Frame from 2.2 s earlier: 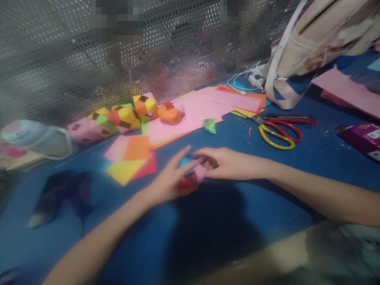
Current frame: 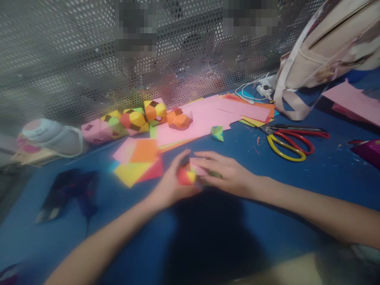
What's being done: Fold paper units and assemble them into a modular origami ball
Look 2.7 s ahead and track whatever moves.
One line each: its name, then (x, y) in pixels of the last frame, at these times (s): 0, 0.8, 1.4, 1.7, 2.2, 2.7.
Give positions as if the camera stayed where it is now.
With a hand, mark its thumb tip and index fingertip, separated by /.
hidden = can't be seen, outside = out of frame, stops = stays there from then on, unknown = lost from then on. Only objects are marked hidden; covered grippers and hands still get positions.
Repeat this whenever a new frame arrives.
left hand: (202, 188)/(191, 150) (199, 180)/(193, 155) (200, 180)/(193, 156) unknown

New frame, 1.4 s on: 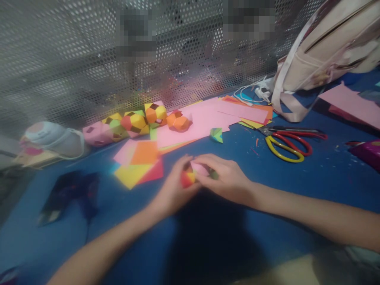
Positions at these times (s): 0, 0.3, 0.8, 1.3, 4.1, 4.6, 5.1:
partial origami ball of red, blue and pink units: (192, 173) (192, 170) (190, 170) (189, 170) (193, 162) (193, 162) (194, 166)
right hand: (197, 174)/(191, 164) (198, 174)/(192, 164) (198, 177)/(192, 166) (196, 178)/(190, 167) (211, 146)/(207, 148) (211, 146)/(207, 149) (209, 168)/(202, 154)

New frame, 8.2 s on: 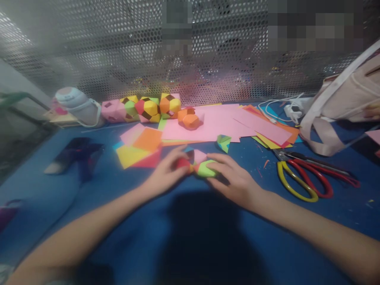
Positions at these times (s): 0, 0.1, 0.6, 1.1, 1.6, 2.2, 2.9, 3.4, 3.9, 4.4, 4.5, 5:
partial origami ball of red, blue and pink units: (190, 160) (190, 159) (188, 157) (182, 158) (184, 158) (184, 161) (183, 165) (185, 164) (183, 165) (181, 165) stops
lime green and red folded paper unit: (205, 169) (206, 168) (206, 169) (207, 164) (207, 165) (206, 165) (204, 166) (204, 165) (210, 162) (220, 169) (217, 172) (203, 179)
left hand: (189, 167)/(189, 163) (190, 168)/(189, 164) (185, 168)/(188, 162) (177, 166)/(180, 159) (179, 162)/(180, 157) (183, 167)/(184, 161) (190, 181)/(191, 150) (185, 165)/(192, 154) (194, 160)/(198, 152) (194, 160)/(199, 159) (192, 159)/(196, 155) (191, 156)/(192, 150)
right hand: (211, 177)/(203, 168) (211, 176)/(203, 168) (212, 175)/(203, 170) (213, 172)/(207, 164) (211, 172)/(205, 162) (212, 173)/(204, 163) (210, 173)/(201, 164) (211, 172)/(202, 163) (214, 166)/(207, 158) (220, 168)/(219, 165) (217, 172)/(216, 171) (201, 175)/(202, 177)

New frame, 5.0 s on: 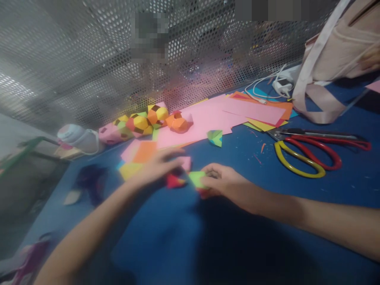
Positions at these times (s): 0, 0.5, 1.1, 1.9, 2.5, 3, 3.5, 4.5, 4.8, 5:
partial origami ball of red, blue and pink units: (178, 172) (178, 172) (180, 174) (184, 176) (185, 175) (186, 173) (184, 172) (181, 173) (180, 172) (181, 168)
lime green and red folded paper unit: (199, 180) (200, 178) (195, 173) (197, 169) (201, 168) (198, 167) (196, 166) (193, 167) (192, 169) (195, 170)
left hand: (183, 161)/(186, 154) (183, 164)/(191, 168) (184, 161)/(187, 163) (184, 163)/(190, 158) (192, 185)/(194, 161) (190, 187)/(187, 177) (185, 186)/(187, 174) (183, 186)/(184, 170) (183, 187)/(187, 171) (180, 186)/(186, 175)
right hand: (195, 178)/(198, 179) (198, 178)/(200, 175) (193, 172)/(196, 170) (194, 167)/(192, 166) (197, 164)/(196, 159) (194, 163)/(192, 160) (197, 178)/(185, 155) (196, 175)/(183, 157) (192, 179)/(185, 160) (196, 180)/(185, 155)

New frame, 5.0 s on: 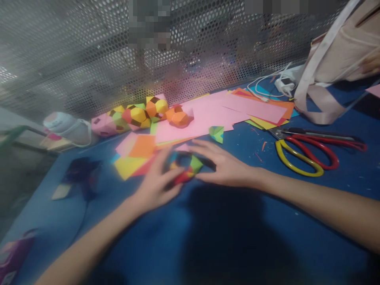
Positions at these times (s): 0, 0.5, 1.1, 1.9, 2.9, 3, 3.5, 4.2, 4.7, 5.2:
partial origami ball of red, blue and pink units: (181, 164) (176, 161) (174, 162) (173, 162) (174, 165) (175, 165) (175, 165) (174, 165) (174, 165) (180, 160)
lime green and red folded paper unit: (195, 165) (193, 164) (187, 165) (186, 171) (191, 170) (190, 171) (190, 172) (186, 173) stops
left hand: (179, 182)/(187, 171) (173, 176)/(180, 162) (172, 174)/(176, 162) (170, 176)/(177, 165) (168, 176)/(175, 168) (169, 178)/(177, 169) (180, 175)/(179, 171) (180, 172)/(177, 173) (181, 171)/(178, 173) (176, 163)/(177, 152)
right hand: (197, 176)/(185, 150) (196, 171)/(176, 157) (187, 170)/(175, 158) (187, 166)/(189, 173) (188, 172)/(191, 176) (187, 172)/(191, 177) (187, 173)/(191, 178) (186, 171)/(188, 176) (186, 170)/(184, 176) (185, 172)/(178, 151)

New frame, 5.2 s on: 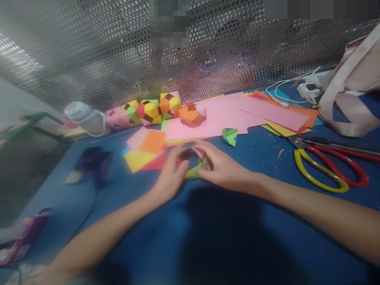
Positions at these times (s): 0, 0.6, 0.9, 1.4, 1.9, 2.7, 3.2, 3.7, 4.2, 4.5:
lime green and red folded paper unit: (194, 172) (191, 174) (193, 176) (196, 175) (194, 179) (193, 178) (191, 175) (191, 175) (187, 178) (190, 181)
left hand: (187, 161)/(189, 149) (181, 156)/(186, 150) (182, 158)/(186, 151) (191, 168)/(191, 156) (193, 173)/(191, 156) (191, 170)/(190, 157) (198, 182)/(196, 161) (195, 181)/(198, 162) (194, 190)/(183, 152) (195, 198)/(188, 154)
right hand: (195, 171)/(189, 149) (191, 179)/(188, 149) (196, 181)/(196, 149) (192, 179)/(192, 150) (198, 185)/(189, 152) (201, 166)/(193, 155) (200, 166)/(194, 155) (201, 169)/(193, 158) (198, 178)/(197, 153) (194, 191)/(194, 150)

